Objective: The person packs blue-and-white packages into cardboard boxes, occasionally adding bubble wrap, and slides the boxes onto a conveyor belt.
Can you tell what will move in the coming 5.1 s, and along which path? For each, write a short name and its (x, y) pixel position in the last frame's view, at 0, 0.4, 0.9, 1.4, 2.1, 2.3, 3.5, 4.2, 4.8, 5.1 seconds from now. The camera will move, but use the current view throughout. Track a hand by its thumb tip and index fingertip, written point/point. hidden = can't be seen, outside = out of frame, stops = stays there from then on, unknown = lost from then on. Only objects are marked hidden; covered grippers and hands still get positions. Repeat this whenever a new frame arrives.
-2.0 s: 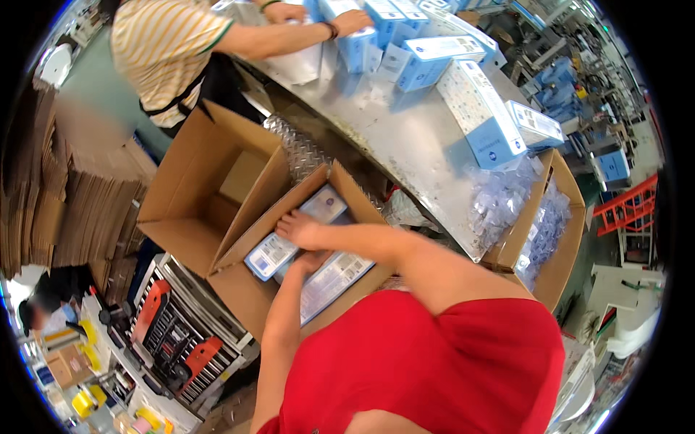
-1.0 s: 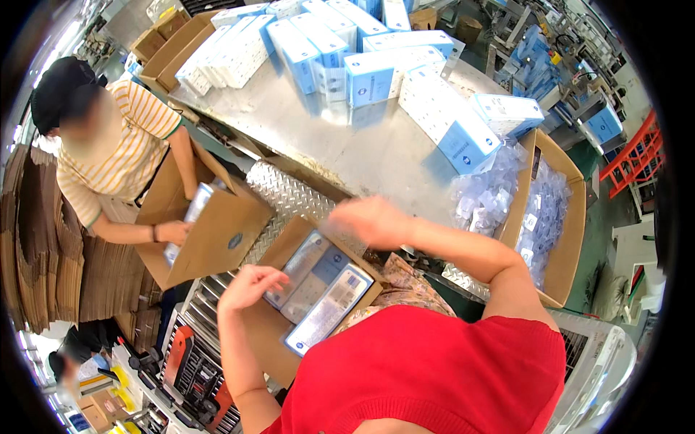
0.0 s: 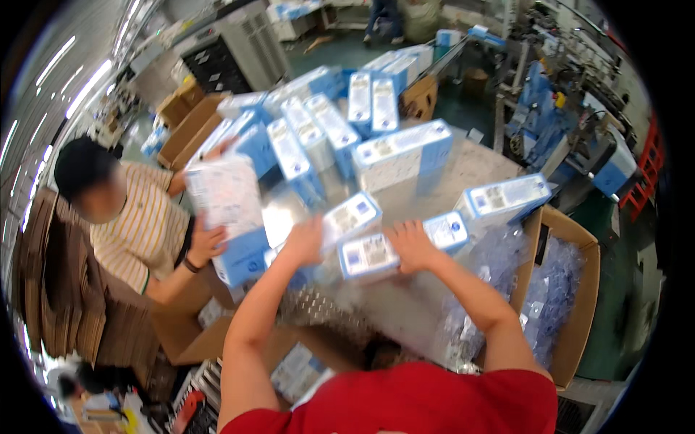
cardboard box: (309, 363) (309, 363) (309, 363) (309, 363) (302, 371) (295, 377) (202, 414) outside stops
blue-and-white package: (326, 233) (240, 266) (296, 387) (283, 398) (283, 398) (283, 398) hidden hidden hidden hidden
blue-and-white package: (402, 246) (387, 250) (227, 363) (286, 358) (284, 357) (284, 357) hidden hidden hidden hidden
left hand: (318, 255)/(317, 218) (248, 299)/(211, 268) (315, 383)/(297, 363) (279, 408)/(257, 393) (313, 420)/(303, 398) (293, 399)/(258, 390) (194, 403)/(182, 403) outside unknown
right hand: (404, 264)/(389, 231) (397, 264)/(386, 229) (280, 390)/(252, 341) (291, 369)/(272, 353) (301, 364)/(296, 343) (270, 333)/(263, 322) (212, 380)/(206, 362) (237, 377)/(238, 376) (216, 416)/(217, 417) (206, 428)/(203, 427)

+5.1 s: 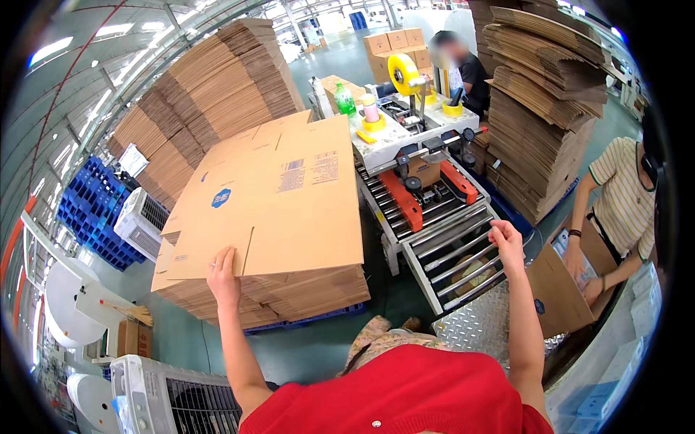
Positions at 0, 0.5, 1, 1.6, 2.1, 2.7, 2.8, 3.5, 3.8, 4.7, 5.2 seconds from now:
cardboard box: (271, 201) (398, 188) (505, 316) (499, 313) (486, 307) (480, 319) (482, 326) (512, 341) (503, 307) (467, 326) (479, 345)
blue-and-white package: hidden hidden (612, 380) (612, 380) (612, 380) (612, 380) (612, 380) (612, 380) (612, 380) (612, 380) (597, 374)
left hand: (232, 265)/(236, 250) (393, 203)/(400, 198) (511, 249)/(509, 231) (466, 254)/(469, 239) (448, 297)/(475, 281) (477, 310)/(488, 302) (483, 312)/(494, 310) (447, 280)/(451, 278) (482, 253)/(500, 243) (460, 258)/(468, 233) (578, 379)/(606, 378)
right hand: (491, 229)/(489, 223) (501, 240)/(528, 228) (529, 340)/(540, 344) (542, 342)/(545, 346) (512, 323)/(539, 308) (534, 281)/(549, 277) (523, 303)/(537, 305) (551, 391)/(547, 396) (540, 383)/(536, 376) (600, 373)/(607, 384) (564, 407)/(591, 389)

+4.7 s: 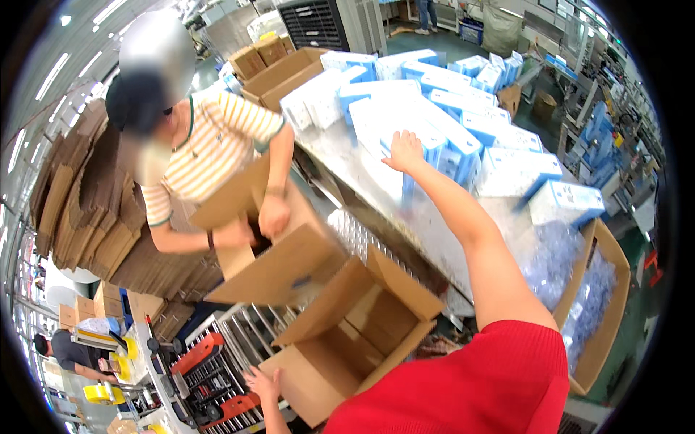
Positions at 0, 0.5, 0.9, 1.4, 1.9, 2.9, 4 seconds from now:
cardboard box: (347, 336) (369, 339) stops
blue-and-white package: (393, 141) (389, 178) (429, 225) (315, 311) (376, 347) (398, 338) (398, 338)
blue-and-white package: (432, 136) (432, 136) (403, 130) (433, 199) (308, 266) (380, 328) (380, 328)
blue-and-white package: (458, 141) (458, 141) (458, 141) (458, 141) (458, 141) (457, 141) (400, 173)
blue-and-white package: hidden (503, 140) (503, 140) (503, 140) (503, 140) (503, 140) (481, 163)
left hand: (279, 372)/(251, 365) (394, 207)/(395, 163) (417, 233)/(432, 210) (320, 364)/(282, 336) (383, 362)/(371, 341) (410, 275)/(411, 258) (396, 197)/(373, 158)
right hand: (385, 165)/(397, 147) (423, 204)/(402, 174) (397, 146)/(410, 126) (452, 210)/(440, 171) (369, 280)/(350, 222) (443, 153)/(436, 125) (484, 172)/(476, 147)

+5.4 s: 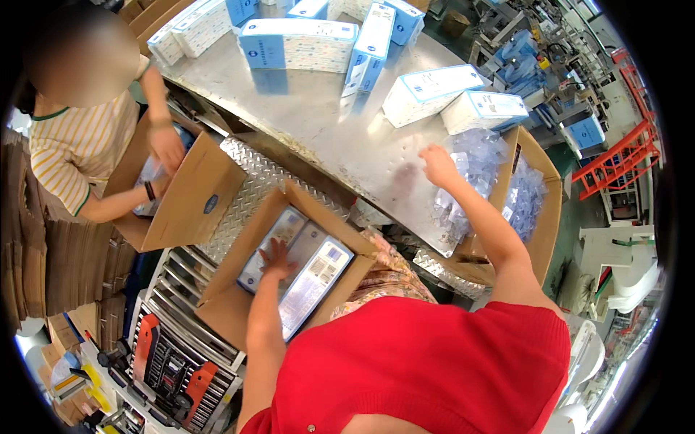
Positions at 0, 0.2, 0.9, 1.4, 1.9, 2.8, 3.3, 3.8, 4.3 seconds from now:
cardboard box: (288, 271) (288, 271) (288, 271) (288, 271) (288, 271) (288, 271) (295, 260) (278, 274) (273, 270)
blue-and-white package: (271, 250) (280, 240) (282, 233) (282, 233) (282, 233) hidden hidden hidden hidden
blue-and-white package: (369, 52) (369, 52) (384, 49) (376, 94) (323, 94) (278, 303) (255, 333) (255, 333) hidden
blue-and-white package: (432, 93) (432, 93) (445, 95) (433, 98) (415, 102) (255, 277) (233, 317) (233, 317) hidden
left hand: (296, 266)/(282, 241) (281, 259)/(275, 247) (376, 76)/(368, 62) (355, 121)/(357, 81) (305, 132)/(270, 58) (296, 303)/(275, 280) (311, 297)/(272, 273) (272, 300)/(231, 295) (243, 283)/(217, 278)
right hand: (422, 164)/(419, 158) (438, 167)/(434, 164) (445, 112)/(429, 80) (428, 124)/(412, 95) (423, 114)/(403, 88) (270, 265)/(247, 242) (341, 205)/(345, 179) (267, 213)/(261, 198) (298, 222)/(297, 194)

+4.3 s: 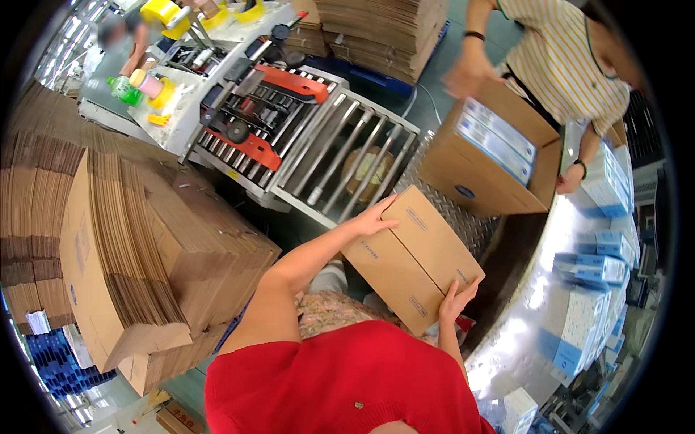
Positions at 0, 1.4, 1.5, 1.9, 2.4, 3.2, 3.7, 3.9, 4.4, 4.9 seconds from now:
cardboard box: (413, 258) (232, 112) (232, 112) (232, 112) hidden hidden hidden hidden hidden hidden
cardboard box: (92, 260) (62, 285) (65, 287) (54, 328) (91, 395) (452, 249) (456, 226) (452, 235) (414, 242) (437, 252)
left hand: (396, 225)/(395, 192) (296, 173)/(280, 156) (286, 177)/(269, 162) (229, 258)/(205, 252) unknown
right hand: (455, 280)/(478, 276) (141, 305)/(113, 287) (144, 318)/(117, 303) (114, 291)/(99, 293) (624, 232)/(629, 178) (483, 287)/(494, 263) (508, 262)/(510, 257) (513, 276)/(520, 261) (408, 232)/(409, 205) (490, 260)/(509, 244)

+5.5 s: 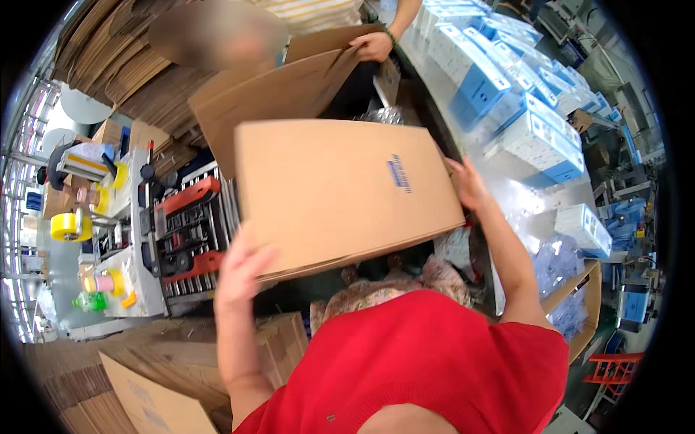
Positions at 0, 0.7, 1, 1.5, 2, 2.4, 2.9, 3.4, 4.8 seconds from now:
cardboard box: (347, 195) (357, 217) (385, 240) stops
blue-and-white package: (469, 74) (469, 74) (469, 74) (473, 91) (528, 87) (406, 230) (402, 245) hidden hidden
blue-and-white package: (540, 146) (540, 146) (543, 146) (540, 159) (551, 159) (372, 157) (391, 216) hidden hidden
blue-and-white package: hidden (508, 62) (508, 62) (508, 62) (508, 62) (508, 62) (508, 62) (513, 80) (407, 257)
blue-and-white package: (552, 122) (552, 122) (552, 122) (552, 122) (552, 122) (552, 122) (552, 122) (544, 148) (398, 199)
left hand: (279, 253)/(274, 220) (282, 273)/(274, 272) (405, 153)/(410, 137) (484, 105)/(501, 84) (498, 105)/(480, 40) (395, 239)/(390, 212) (409, 249)/(412, 238) (499, 94)/(513, 76) (405, 238)/(400, 224)
right hand: (459, 156)/(444, 164) (429, 182)/(428, 165) (536, 159)/(540, 128) (537, 175)/(540, 147) (544, 153)/(559, 133) (432, 194)/(428, 141) (470, 156)/(467, 145) (525, 164)/(529, 129) (397, 214)/(387, 189)

